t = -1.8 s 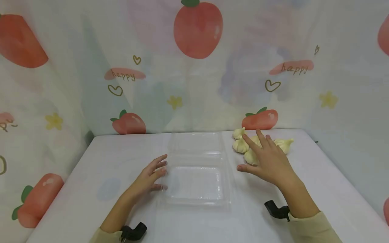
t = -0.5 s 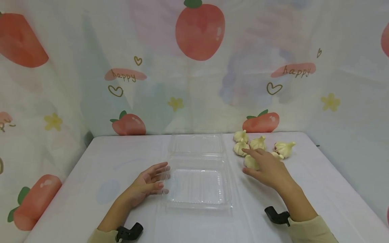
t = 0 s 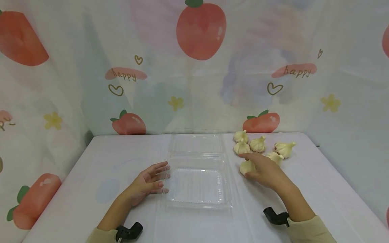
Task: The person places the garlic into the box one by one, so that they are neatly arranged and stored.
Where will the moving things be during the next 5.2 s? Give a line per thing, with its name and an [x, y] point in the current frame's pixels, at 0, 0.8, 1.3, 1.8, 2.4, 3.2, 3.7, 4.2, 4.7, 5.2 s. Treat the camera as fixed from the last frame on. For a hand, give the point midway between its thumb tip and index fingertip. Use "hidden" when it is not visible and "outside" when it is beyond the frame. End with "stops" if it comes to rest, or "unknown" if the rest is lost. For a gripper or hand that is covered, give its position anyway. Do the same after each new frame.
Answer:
white garlic bulb: [247, 168] [245, 167] [246, 163] [243, 161] [234, 164] [224, 171] [217, 172] [194, 176] [182, 190] [177, 193]
right hand: [250, 164] [248, 165] [249, 161] [245, 160] [237, 163] [226, 171] [219, 173] [195, 176] [183, 190] [180, 187]

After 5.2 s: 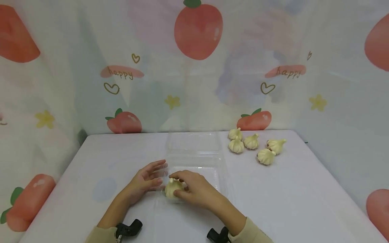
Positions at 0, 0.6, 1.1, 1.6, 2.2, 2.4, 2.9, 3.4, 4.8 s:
white garlic bulb: [236, 146] [236, 146] [236, 146] [236, 146] [236, 146] [236, 146] [236, 146] [236, 146] [238, 156]
right hand: [179, 184] [181, 178] [212, 160] [237, 138] [242, 139] [244, 139] [245, 140] [244, 144] [242, 149]

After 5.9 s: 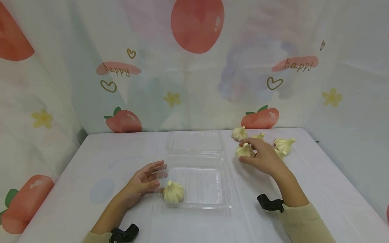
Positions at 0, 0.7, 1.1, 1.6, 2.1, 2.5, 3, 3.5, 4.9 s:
white garlic bulb: [245, 152] [238, 152] [235, 153] [229, 157] [224, 162] [220, 166] [215, 170] [209, 177] [197, 193]
right hand: [247, 152] [240, 152] [236, 153] [231, 158] [226, 164] [222, 168] [217, 172] [211, 179] [199, 192]

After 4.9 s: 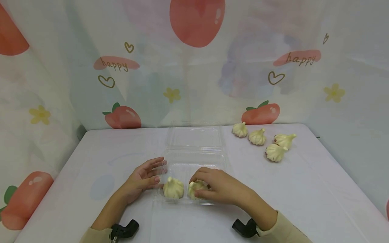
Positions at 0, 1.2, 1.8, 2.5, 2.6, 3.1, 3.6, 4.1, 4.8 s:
white garlic bulb: [275, 153] [275, 153] [275, 153] [275, 153] [275, 153] [275, 153] [268, 156] [261, 156] [248, 149]
right hand: [199, 189] [200, 185] [228, 155] [271, 137] [274, 139] [271, 145] [268, 148] [259, 153] [247, 149]

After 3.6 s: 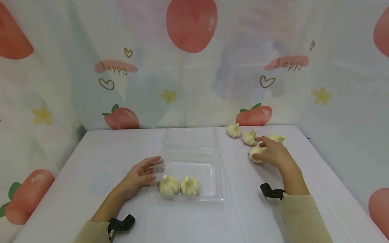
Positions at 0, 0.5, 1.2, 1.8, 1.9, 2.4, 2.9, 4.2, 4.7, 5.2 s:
white garlic bulb: [257, 155] [250, 155] [238, 149] [228, 152] [226, 153] [218, 160] [210, 168] [205, 184] [205, 185] [207, 187]
right hand: [259, 148] [251, 152] [239, 149] [229, 154] [227, 156] [220, 161] [212, 169] [207, 185] [205, 185] [204, 180]

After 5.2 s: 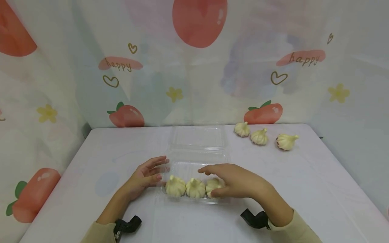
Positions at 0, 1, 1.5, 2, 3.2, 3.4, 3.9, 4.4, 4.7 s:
right hand: [212, 183] [232, 160] [240, 151] [250, 141] [263, 135] [266, 135] [275, 132] [288, 129] [297, 129]

